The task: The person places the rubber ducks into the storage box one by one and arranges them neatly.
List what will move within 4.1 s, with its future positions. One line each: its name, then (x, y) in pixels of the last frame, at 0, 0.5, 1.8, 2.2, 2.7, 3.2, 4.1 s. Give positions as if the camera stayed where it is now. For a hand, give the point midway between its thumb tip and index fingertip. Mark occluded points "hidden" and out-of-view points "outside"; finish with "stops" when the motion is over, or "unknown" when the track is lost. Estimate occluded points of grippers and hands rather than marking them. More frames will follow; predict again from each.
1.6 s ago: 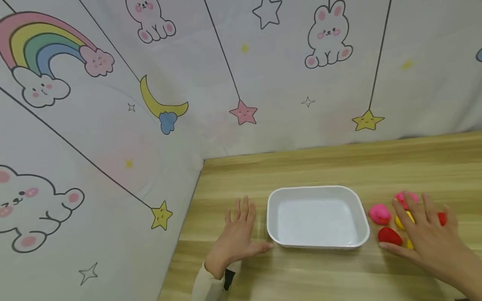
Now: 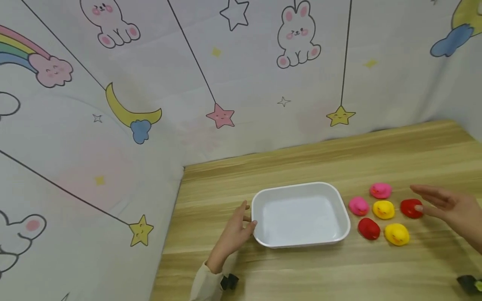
red rubber duck: (412, 208) (412, 208) (407, 209) (405, 201) (388, 189) (357, 180) (300, 180)
right hand: (403, 192) (404, 199) (396, 205) (394, 196) (380, 185) (350, 176) (296, 177)

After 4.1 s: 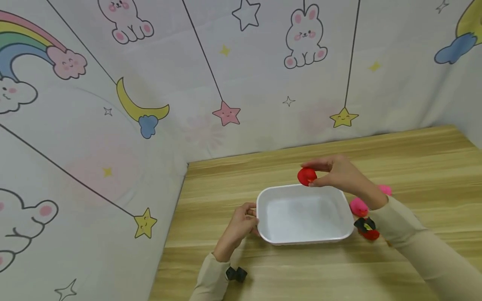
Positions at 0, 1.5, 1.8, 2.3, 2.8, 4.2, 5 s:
red rubber duck: (307, 176) (273, 197) (273, 202) (276, 206) (277, 209) stops
right hand: (301, 175) (266, 197) (267, 201) (270, 206) (271, 210) (293, 182) (337, 171)

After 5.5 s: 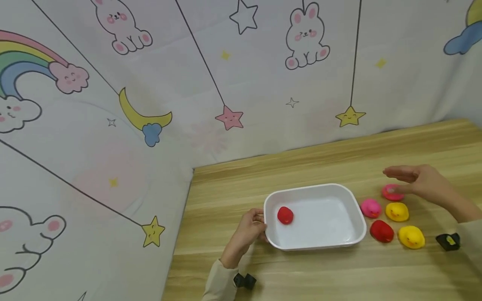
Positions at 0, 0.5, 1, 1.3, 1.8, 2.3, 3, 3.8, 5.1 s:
pink rubber duck: (392, 192) (392, 192) (393, 193) (394, 191) (394, 184) (391, 176) (374, 168) (337, 167) (295, 192)
right hand: (378, 179) (388, 188) (383, 191) (384, 189) (384, 180) (382, 173) (366, 165) (331, 165) (290, 192)

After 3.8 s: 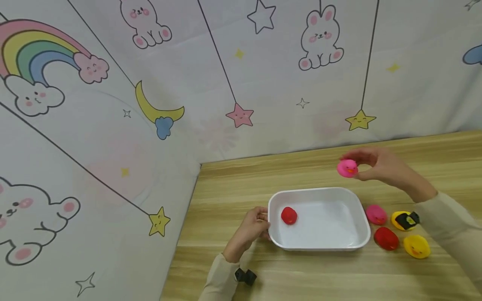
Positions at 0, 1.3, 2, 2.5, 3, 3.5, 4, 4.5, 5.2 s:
pink rubber duck: (347, 168) (303, 191) (301, 208) (300, 237) (303, 235) (308, 212) stops
right hand: (340, 166) (297, 191) (297, 208) (296, 221) (300, 232) (303, 212) (304, 219) (309, 217) (326, 198)

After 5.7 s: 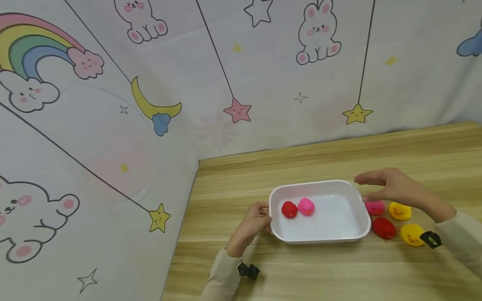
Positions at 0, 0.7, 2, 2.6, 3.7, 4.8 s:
yellow rubber duck: (400, 211) (400, 207) (401, 186) (380, 179) (338, 179) (329, 200)
right hand: (351, 189) (387, 205) (393, 184) (372, 176) (330, 179) (322, 202)

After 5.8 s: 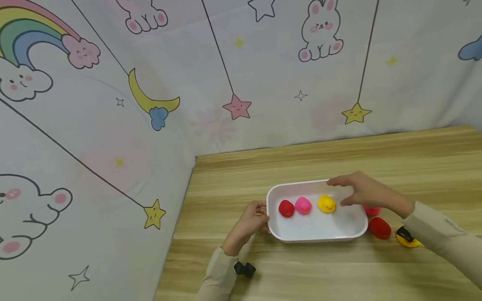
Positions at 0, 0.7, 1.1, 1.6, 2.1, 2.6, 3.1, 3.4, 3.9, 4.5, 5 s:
pink rubber duck: (372, 210) (372, 210) (372, 210) (370, 205) (370, 199) (372, 189) (357, 183) (345, 182) (321, 183) (299, 199) (294, 213)
right hand: (327, 193) (350, 187) (361, 201) (358, 205) (360, 198) (362, 186) (347, 180) (334, 179) (311, 183) (290, 199) (284, 215)

